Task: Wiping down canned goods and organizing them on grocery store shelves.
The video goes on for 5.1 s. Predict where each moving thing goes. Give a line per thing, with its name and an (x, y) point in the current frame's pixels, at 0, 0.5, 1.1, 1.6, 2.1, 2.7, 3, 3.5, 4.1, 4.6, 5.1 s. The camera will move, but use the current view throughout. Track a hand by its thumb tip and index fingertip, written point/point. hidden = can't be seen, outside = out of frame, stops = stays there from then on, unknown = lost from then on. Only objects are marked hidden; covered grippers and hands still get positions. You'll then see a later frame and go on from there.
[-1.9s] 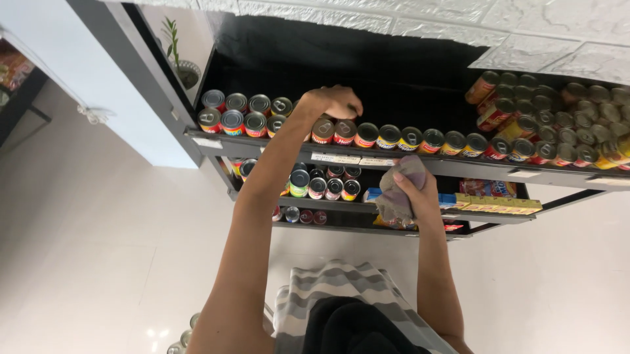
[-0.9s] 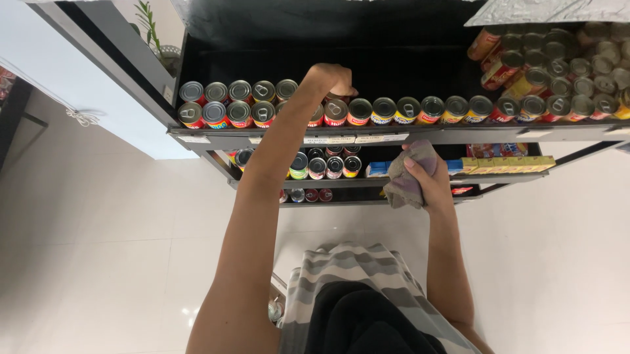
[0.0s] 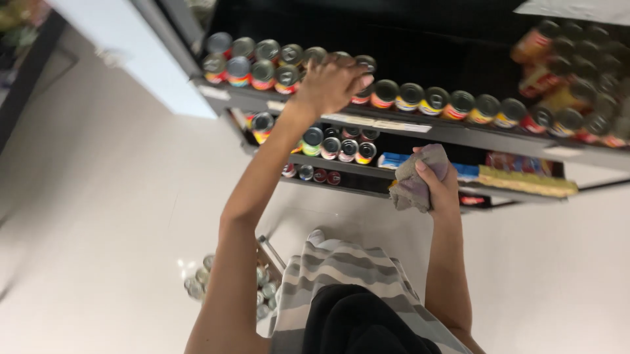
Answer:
gray-purple cleaning cloth: (417, 177) (348, 229) (274, 284) (275, 287) (215, 293) (236, 275) (224, 293) (257, 287) (370, 236) (454, 225) (469, 181)
red Hunt's pull-tab can: hidden hidden (229, 318) (233, 297) (207, 296) (222, 292) (216, 266) (253, 256) (346, 268) (418, 220) (430, 80)
left hand: (365, 82)/(361, 72) (273, 283)/(265, 268) (234, 320)/(218, 318) (242, 299)/(220, 299) (224, 298)/(198, 278) (238, 301)/(219, 274) (213, 266)/(222, 249) (231, 253)/(255, 243) (332, 253)/(340, 233) (425, 209)/(414, 178) (428, 83)/(444, 47)
right hand: (418, 164)/(419, 151) (341, 223)/(333, 208) (263, 278)/(261, 267) (265, 280)/(268, 270) (208, 297)/(201, 281) (224, 272)/(224, 260) (220, 288)/(226, 267) (247, 279)/(260, 260) (367, 230)/(376, 212) (462, 214)/(459, 202) (476, 165)/(475, 156)

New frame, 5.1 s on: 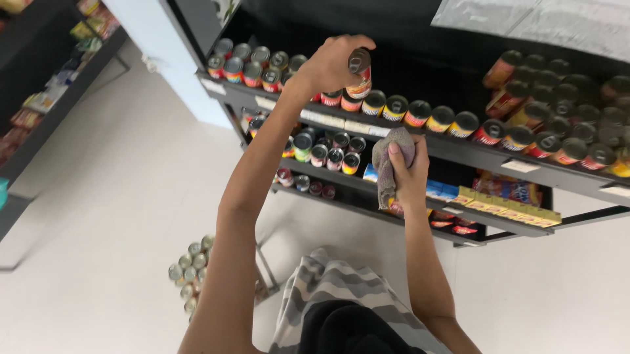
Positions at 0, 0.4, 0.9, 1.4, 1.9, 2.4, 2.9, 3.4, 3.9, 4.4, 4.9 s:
gray-purple cleaning cloth: (391, 162) (388, 156) (380, 159) (347, 188) (257, 240) (233, 266) (251, 246) (229, 215) (235, 209) (194, 207) (237, 196)
red Hunt's pull-tab can: (358, 73) (360, 69) (354, 80) (342, 82) hidden hidden hidden hidden hidden hidden hidden
red-orange labeled can: (233, 266) (233, 266) (233, 266) (233, 266) (233, 266) (234, 265) (221, 266) (240, 219) (230, 204) (167, 208) (226, 203)
left hand: (358, 76)/(370, 46) (361, 71)/(378, 56) (365, 81)/(368, 82) (251, 179)/(252, 168) (187, 296)/(180, 290) (236, 263)/(214, 273) (221, 263)/(207, 260) (245, 227)/(224, 201) (234, 217)/(212, 188) (160, 222)/(145, 193) (213, 207)/(215, 181)
right hand: (393, 146)/(399, 142) (391, 142)/(400, 140) (382, 144)/(391, 144) (346, 175)/(354, 169) (247, 229)/(255, 225) (224, 258)/(232, 255) (243, 234)/(251, 233) (221, 207)/(218, 194) (226, 203)/(226, 187) (189, 196)/(190, 182) (233, 181)/(246, 171)

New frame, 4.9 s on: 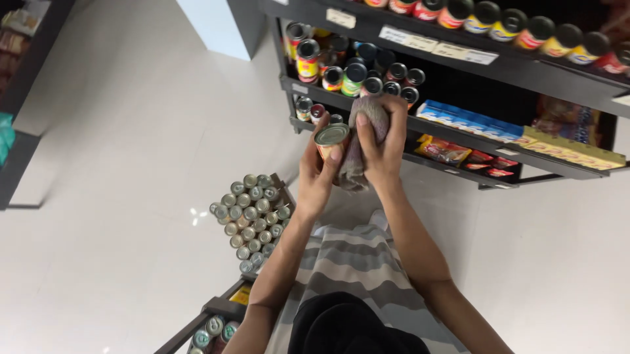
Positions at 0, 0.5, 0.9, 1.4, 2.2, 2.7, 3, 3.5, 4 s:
gray-purple cleaning cloth: (363, 136) (517, 87) (514, 133) (560, 91) (591, 56) (540, 92) (527, 96) (523, 97) (399, 129)
red-orange labeled can: (333, 144) (444, 130) (472, 109) outside outside outside stops
left hand: (338, 148)/(327, 116) (464, 121)/(456, 96) (479, 88)/(477, 79) outside outside outside outside outside (301, 143)/(304, 129)
right hand: (361, 117)/(375, 105) (522, 70)/(535, 63) (505, 129)/(519, 114) (589, 67)/(587, 63) (593, 31)/(623, 9) (528, 81)/(535, 57) (512, 85)/(517, 63) (508, 88)/(508, 68) (383, 127)/(377, 113)

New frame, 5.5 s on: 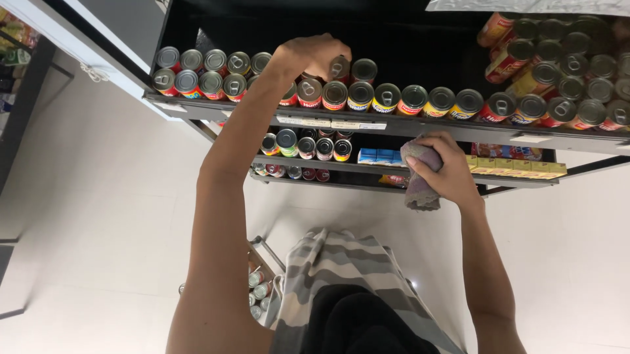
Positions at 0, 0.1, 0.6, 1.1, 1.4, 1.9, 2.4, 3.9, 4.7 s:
gray-purple cleaning cloth: (421, 175) (418, 176) (417, 179) (412, 184) (418, 186) (408, 190) (336, 233) (305, 299) (481, 259)
orange-yellow labeled can: hidden hidden hidden hidden hidden hidden hidden (204, 305) (424, 230)
left hand: (324, 83)/(349, 60) (325, 86)/(350, 62) (342, 68)/(360, 48) (389, 74)/(376, 82) (388, 75)/(371, 81) (355, 72)/(352, 73) (250, 179)/(261, 162) (208, 307)/(202, 303) (427, 234)/(423, 214)
right hand: (409, 163)/(416, 144) (408, 162)/(413, 144) (406, 166)/(414, 151) (401, 170)/(406, 155) (407, 172)/(412, 157) (396, 177)/(399, 162) (324, 223)/(325, 205) (297, 282)/(304, 272) (462, 247)/(484, 238)

